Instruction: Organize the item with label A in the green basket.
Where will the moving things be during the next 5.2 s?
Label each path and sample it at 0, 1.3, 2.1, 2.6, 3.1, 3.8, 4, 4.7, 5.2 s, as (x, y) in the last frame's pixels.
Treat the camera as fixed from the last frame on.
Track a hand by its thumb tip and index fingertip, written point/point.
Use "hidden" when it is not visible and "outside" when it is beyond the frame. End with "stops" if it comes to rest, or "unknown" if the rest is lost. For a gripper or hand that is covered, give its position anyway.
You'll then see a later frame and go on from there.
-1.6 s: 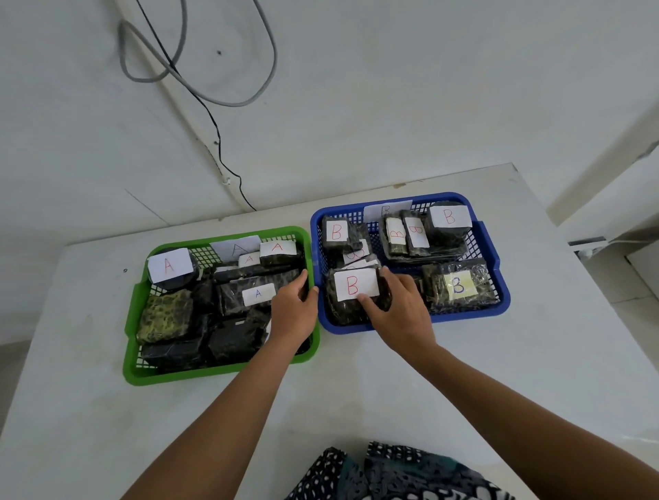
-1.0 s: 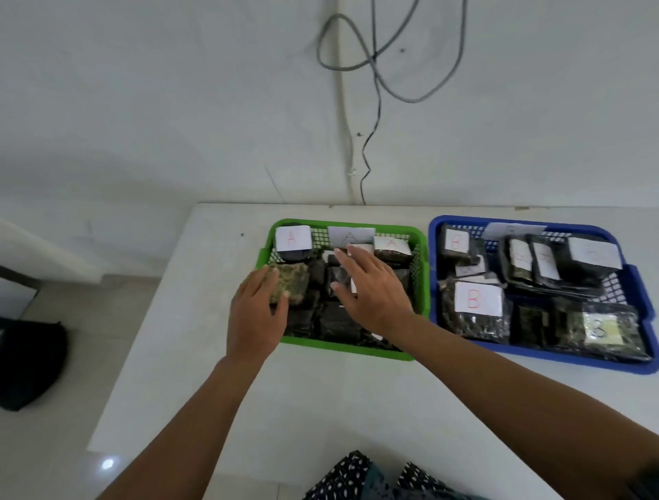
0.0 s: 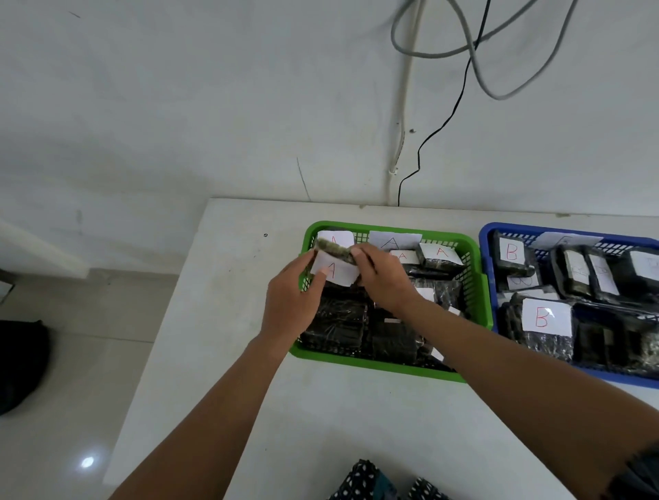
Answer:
green mottled package labeled A: (336, 262) (402, 283) (415, 281) stops
square black package labeled A: (336, 238) (336, 238) (336, 238) (336, 238) (336, 238) (341, 255) (353, 249) (341, 255) (333, 255)
left hand: (324, 264)/(316, 249) (303, 264)/(302, 245) (303, 266)/(300, 246) (303, 265)/(299, 246) (303, 264)/(299, 246) (303, 257)/(298, 243) stops
right hand: (356, 250)/(350, 259) (416, 263)/(409, 261) (355, 292)/(337, 271) (348, 288)/(343, 269) (354, 276)/(347, 275) (340, 259)/(350, 239) (354, 247)/(363, 231) (345, 243)/(349, 237) (339, 256)/(350, 238)

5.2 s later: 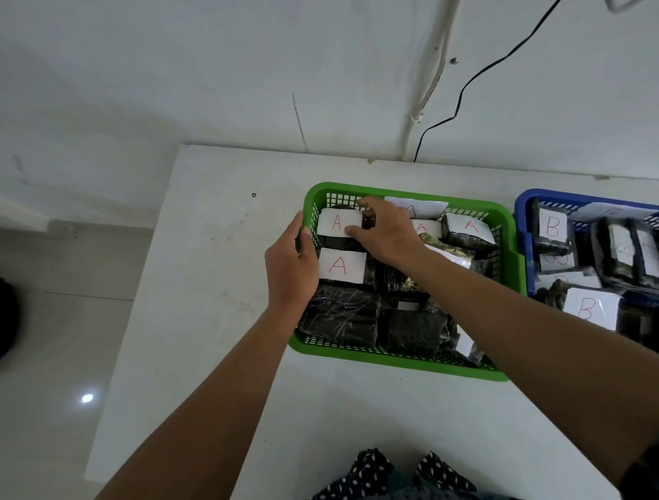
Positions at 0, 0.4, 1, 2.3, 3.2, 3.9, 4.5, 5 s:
wide black wrapped package labeled A: (341, 314) (336, 313) (360, 291) (339, 310) (315, 302) stops
small black package with blue A: (416, 331) (416, 331) (416, 331) hidden (436, 322) (440, 320) (429, 345) (417, 344)
left hand: (303, 228)/(295, 211) (299, 250)/(289, 230) (318, 276)/(316, 240) (294, 276)/(299, 262) (399, 315)/(412, 282) (419, 290)/(420, 296) (421, 325)/(417, 311) (399, 325)/(402, 298)
right hand: (346, 227)/(359, 203) (347, 311)/(345, 285) (372, 265)/(376, 270) (360, 302)/(367, 292) (444, 316)/(439, 301) (465, 273)/(443, 274) (474, 305)/(471, 291) (443, 327)/(441, 304)

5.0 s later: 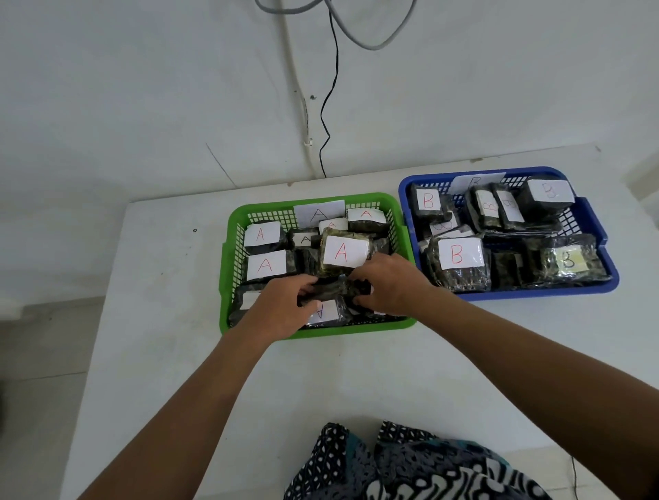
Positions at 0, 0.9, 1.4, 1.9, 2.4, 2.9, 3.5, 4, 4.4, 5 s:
black package with small yellow A label: (356, 296) (370, 253) (355, 255) (316, 257) (310, 258) (299, 267) (310, 272) (302, 271) stops
slim black package labeled B: (383, 296) (383, 296) (383, 296) (381, 301) (379, 290) (373, 293) (373, 288) (459, 225) (520, 185) (448, 230)
left hand: (316, 301)/(318, 280) (334, 263)/(330, 233) (333, 244)/(327, 236) (294, 253)/(286, 256) (284, 255)/(279, 256) (273, 260)/(269, 263) (308, 257)/(295, 242) (426, 220)/(417, 211) (427, 214)/(398, 205) (412, 221)/(393, 216)
right hand: (353, 296)/(352, 279) (371, 239)/(365, 228) (363, 244)/(358, 246) (368, 302)/(377, 276) (379, 283)/(364, 269) (366, 258)/(354, 257) (371, 285)/(364, 272) (472, 220)/(465, 209) (534, 189)/(537, 179) (463, 220)/(458, 211)

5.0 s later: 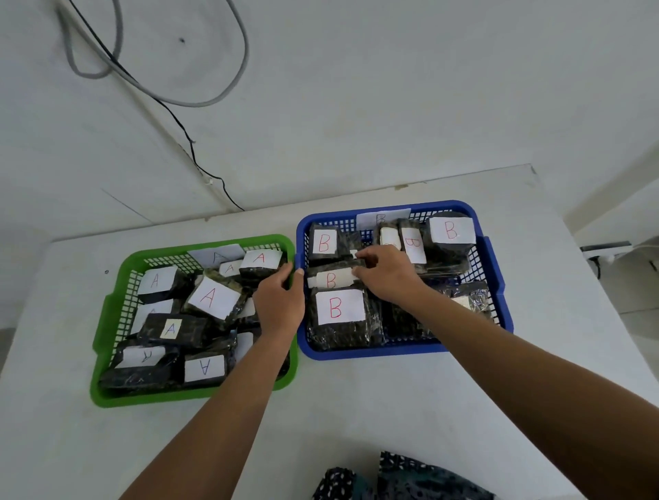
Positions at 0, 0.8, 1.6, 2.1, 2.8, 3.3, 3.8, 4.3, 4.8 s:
green mottled package labeled A: (214, 299) (214, 298) (230, 281) (237, 309) (250, 318) stops
black package with small yellow A label: (174, 329) hidden (186, 310) (153, 320) (153, 327) stops
long black package with red A: hidden hidden hidden (220, 286) (220, 282) (216, 281) (184, 262) (173, 270) (179, 291)
chunky black package labeled A: (261, 263) (261, 263) (261, 263) (261, 263) (258, 262) (260, 260) (260, 247) (265, 267) (276, 263)
left hand: (298, 268)/(286, 260) (209, 310)/(205, 288) (203, 309)/(198, 281) (159, 338)/(149, 310) (209, 282)/(212, 266) (200, 270)/(210, 263) (150, 257)/(159, 251) (142, 264)/(145, 256) (147, 281)/(155, 274)
right hand: (354, 265)/(356, 252) (244, 303)/(241, 281) (232, 275)/(239, 264) (233, 292)/(232, 282) (249, 278)/(254, 249) (246, 274)/(252, 246) (244, 267)/(253, 233) (258, 280)/(250, 252) (199, 288)/(203, 268)

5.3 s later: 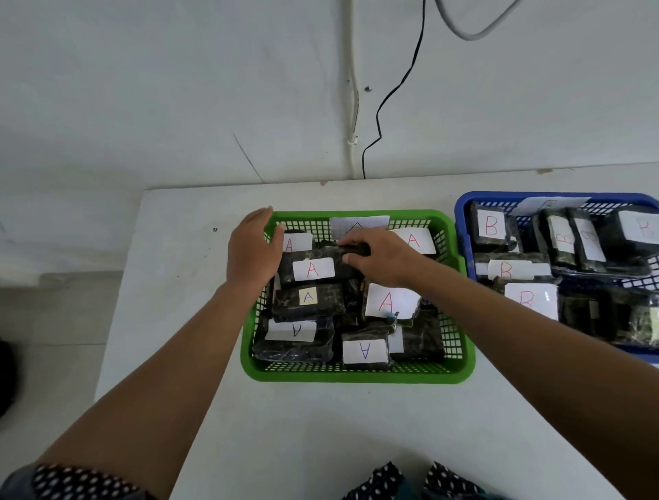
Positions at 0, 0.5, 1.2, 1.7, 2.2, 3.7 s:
green mottled package labeled A: (391, 302) (391, 302) (391, 302) (391, 302) (391, 302) (374, 288)
long black package with red A: (320, 266) (302, 249) (325, 253) (317, 229) (327, 249) (300, 245)
small narrow package labeled A: hidden hidden (364, 245) (370, 232) (372, 250) (381, 248)
left hand: (281, 224)/(269, 207) (286, 213)/(280, 205) (338, 274)/(333, 237) (328, 242)/(324, 212) (334, 265)/(329, 232) (378, 285)/(377, 264)
right hand: (344, 255)/(339, 243) (325, 243)/(325, 230) (369, 257)/(363, 234) (373, 248)/(379, 219) (378, 263)/(377, 238) (419, 258)/(413, 229)

